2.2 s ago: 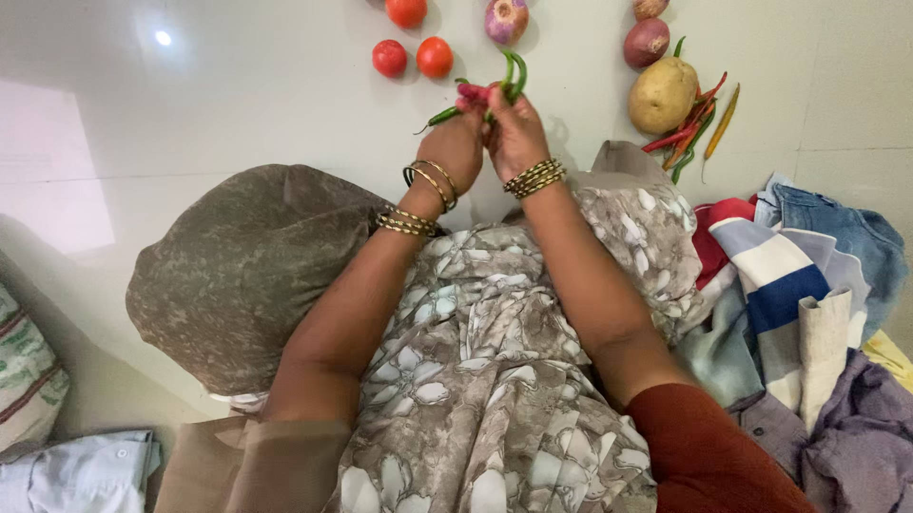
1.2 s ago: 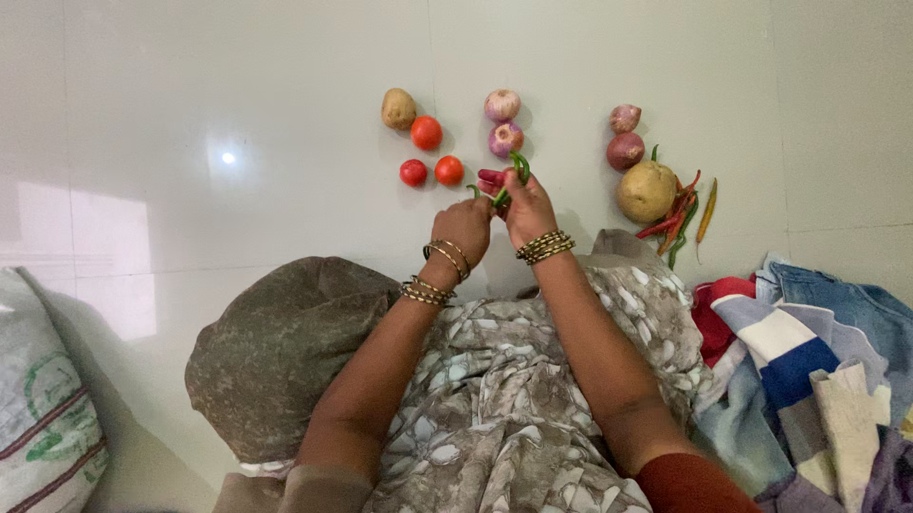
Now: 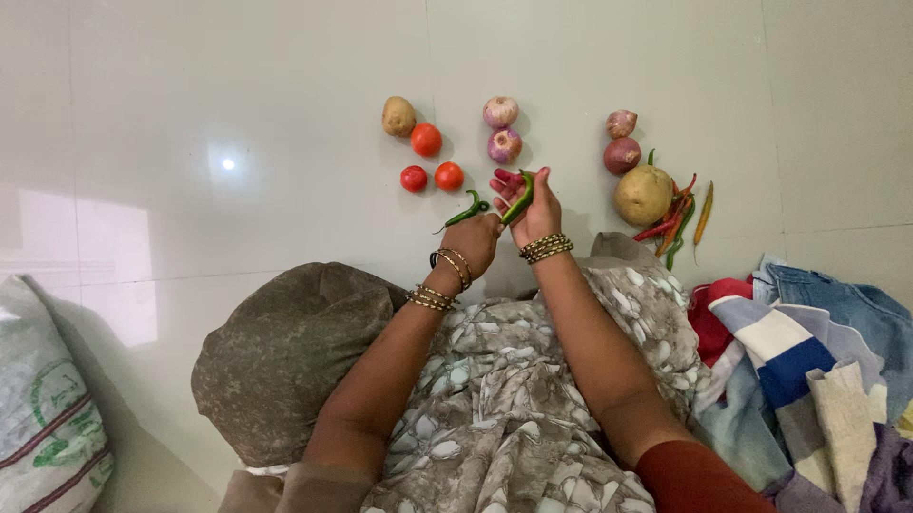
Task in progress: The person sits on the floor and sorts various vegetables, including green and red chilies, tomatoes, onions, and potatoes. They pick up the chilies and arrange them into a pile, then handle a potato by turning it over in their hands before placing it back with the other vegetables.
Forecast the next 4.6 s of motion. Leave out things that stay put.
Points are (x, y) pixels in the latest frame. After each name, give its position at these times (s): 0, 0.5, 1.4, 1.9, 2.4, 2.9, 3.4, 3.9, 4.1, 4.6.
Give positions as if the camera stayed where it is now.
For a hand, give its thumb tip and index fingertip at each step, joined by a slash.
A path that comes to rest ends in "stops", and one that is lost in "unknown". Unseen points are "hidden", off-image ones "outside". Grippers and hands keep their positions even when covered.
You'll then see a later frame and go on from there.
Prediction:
bunch of green chilies: (519, 200) (503, 179) (500, 201) (467, 199) (468, 212) (470, 213) (458, 197) stops
pair of red chilies: (665, 219) (665, 219) (665, 219) (665, 219) (661, 209) (672, 203) (666, 168) (515, 176) (540, 163) (485, 163)
left hand: (499, 228)/(492, 232) (483, 215)/(481, 212) (485, 223)/(480, 223) (455, 222)/(444, 228) (456, 228)/(443, 222) (457, 227)/(444, 219) (473, 215)/(467, 203) (482, 221)/(482, 215) (482, 213)/(486, 218) (469, 194)/(472, 190)
right hand: (549, 169)/(517, 176) (496, 185)/(485, 189) (512, 169)/(497, 173) (593, 166)/(589, 161) (657, 209)/(669, 206) (656, 214)/(672, 221) (660, 166)/(664, 164) (503, 182)/(506, 176) (559, 146)/(547, 153) (482, 185)/(475, 186)

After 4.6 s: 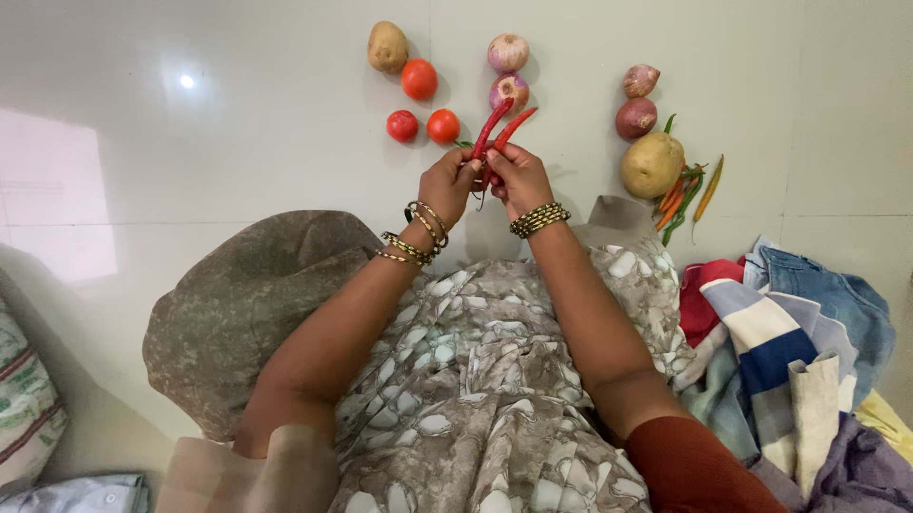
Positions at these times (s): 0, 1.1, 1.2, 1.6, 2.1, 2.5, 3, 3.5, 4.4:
pair of red chilies: (498, 130) (496, 126) (498, 130) (515, 161) (486, 126) (503, 147) (496, 146) (504, 169) (501, 173)
left hand: (476, 162)/(479, 157) (474, 161)/(473, 170) (473, 163)/(473, 162) (499, 194)/(490, 195) (473, 162)/(475, 170) (488, 181)/(485, 178) (480, 179)/(475, 188) (488, 198)/(481, 185) (480, 203)/(474, 200)
right hand: (490, 153)/(482, 153) (492, 153)/(485, 142) (477, 161)/(467, 151) (533, 135)/(515, 139) (499, 144)/(480, 139) (510, 146)/(494, 147) (541, 136)/(520, 129) (515, 147)/(499, 155) (498, 159)/(481, 169)

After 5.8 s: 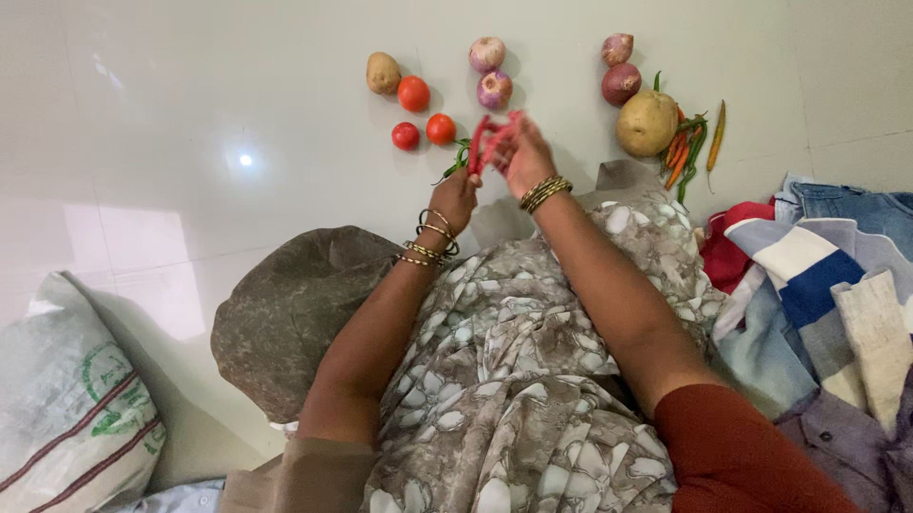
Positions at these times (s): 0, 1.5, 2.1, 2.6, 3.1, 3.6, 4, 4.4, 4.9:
pair of red chilies: (485, 145) (501, 190) (490, 192) (479, 199) (471, 186) (440, 116) stops
pair of orange chilies: (676, 158) (689, 143) (686, 153) (686, 159) (684, 155) (599, 106) (475, 117) (447, 114) (446, 122)
single curved orange chili: hidden hidden hidden hidden (678, 153) (588, 142) (596, 143) (596, 143) (582, 127)
left hand: (476, 177)/(474, 184) (480, 188)/(470, 174) (486, 192)/(478, 187) (486, 191)/(481, 186) (485, 187)/(479, 181) (486, 177)/(482, 173) (500, 171)/(503, 161) (470, 156)/(476, 154) (466, 157)/(475, 163)
right hand: (524, 114)/(504, 120) (682, 153)/(689, 156) (670, 156)/(682, 155) (677, 161)/(688, 158) (697, 159)/(709, 158) (615, 133)/(623, 121) (497, 153)/(501, 145) (481, 154)/(481, 145) (556, 153)/(573, 142)

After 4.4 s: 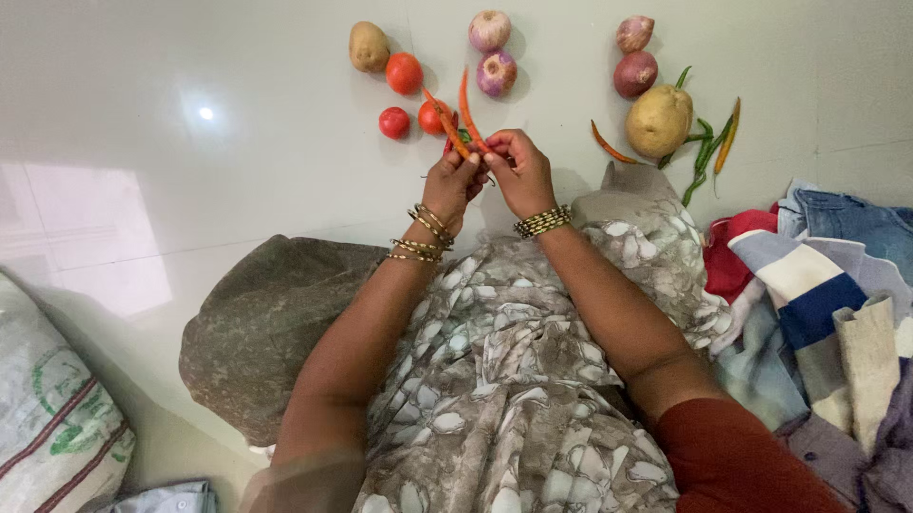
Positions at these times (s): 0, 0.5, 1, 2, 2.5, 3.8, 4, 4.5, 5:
pair of orange chilies: (459, 120) (455, 127) (476, 141) (472, 123) (489, 127) (515, 131) (529, 159) (483, 119) (538, 153)
single curved orange chili: (609, 147) (596, 128) (597, 132) (719, 132) stops
left hand: (476, 155)/(482, 152) (471, 155)/(481, 161) (486, 170)/(490, 173) (482, 157)/(494, 161) (493, 165)/(504, 166) (497, 175)/(492, 175) (513, 192)/(505, 192) (479, 159)/(479, 164) (511, 191)/(504, 194)
right hand: (488, 154)/(489, 144) (565, 151)/(583, 140) (574, 163)/(602, 148) (531, 135)/(527, 122) (493, 133)/(492, 131) (512, 122)/(499, 126) (556, 99)/(541, 107) (485, 140)/(466, 145) (573, 94)/(550, 101)

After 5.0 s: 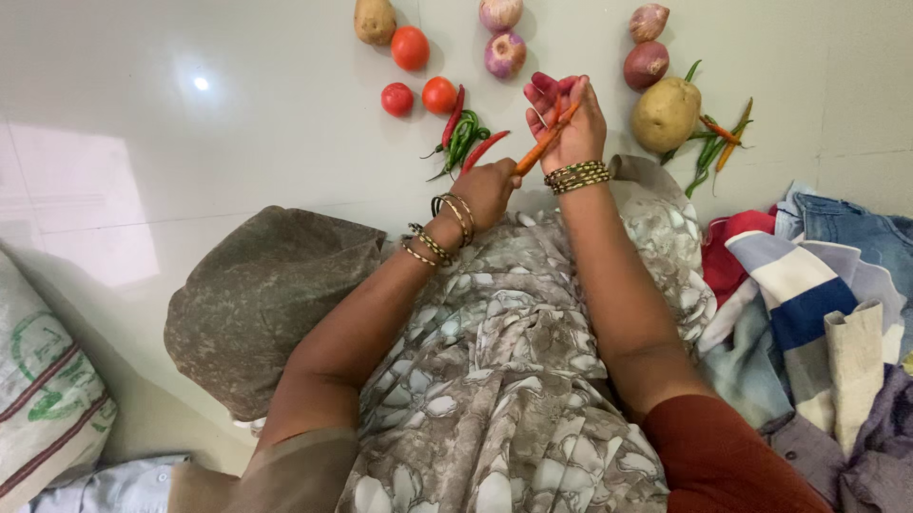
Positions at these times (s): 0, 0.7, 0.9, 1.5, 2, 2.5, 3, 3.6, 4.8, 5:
pair of orange chilies: (548, 137) (523, 132) (533, 139) (511, 169) (482, 138) (504, 158) stops
large yellow potato: (666, 114) (666, 114) (666, 114) (666, 114) (666, 114) (666, 114) (686, 102) (681, 104) (533, 162) (523, 145)
left hand: (517, 175)/(509, 178) (505, 167)/(498, 166) (509, 175)/(500, 176) (488, 200)/(484, 200) (473, 171)/(466, 156) (646, 232)/(651, 216) (614, 224)/(619, 204) (484, 169)/(484, 162) (537, 145)/(537, 111) (500, 122)/(527, 102)
right hand: (587, 78)/(563, 84) (541, 93)/(525, 99) (576, 84)/(550, 92) (539, 121)/(525, 127) (532, 134)/(524, 135) (584, 96)/(605, 82) (646, 116)/(712, 83) (644, 124)/(703, 83) (543, 100)/(514, 103) (571, 99)/(535, 82)

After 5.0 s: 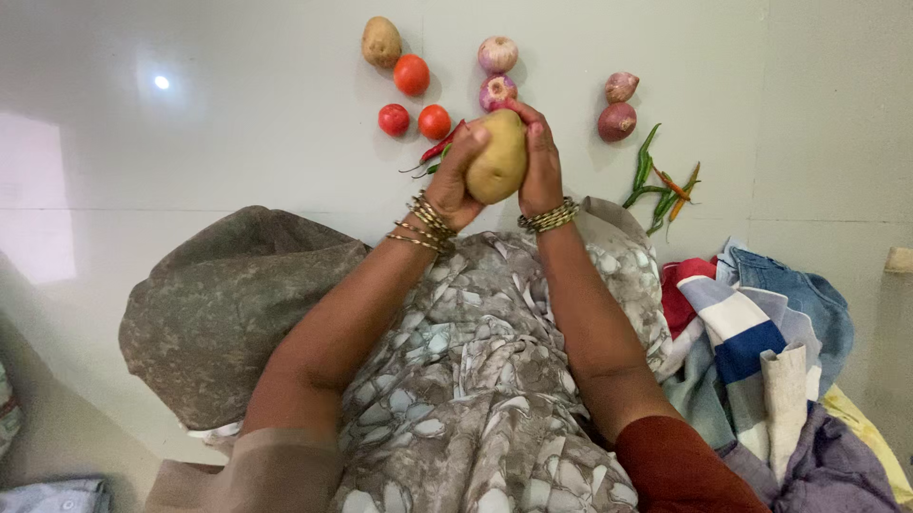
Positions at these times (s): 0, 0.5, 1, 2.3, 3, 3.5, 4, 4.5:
large yellow potato: (495, 157) (471, 137) (503, 180) (496, 165) (483, 158) (489, 171) (449, 133) (475, 166)
left hand: (479, 131)/(503, 119) (438, 108)/(470, 100) (505, 160)/(510, 133) (497, 141)/(492, 127) (465, 126)/(492, 123) (500, 151)/(485, 126) (415, 106)/(464, 115) (446, 135)/(500, 132)
right hand: (540, 122)/(511, 104) (498, 154)/(501, 126) (527, 130)/(504, 128) (530, 119)/(506, 114) (521, 127)/(495, 112) (514, 124)/(496, 115) (470, 173)/(462, 145) (477, 154)/(472, 125)

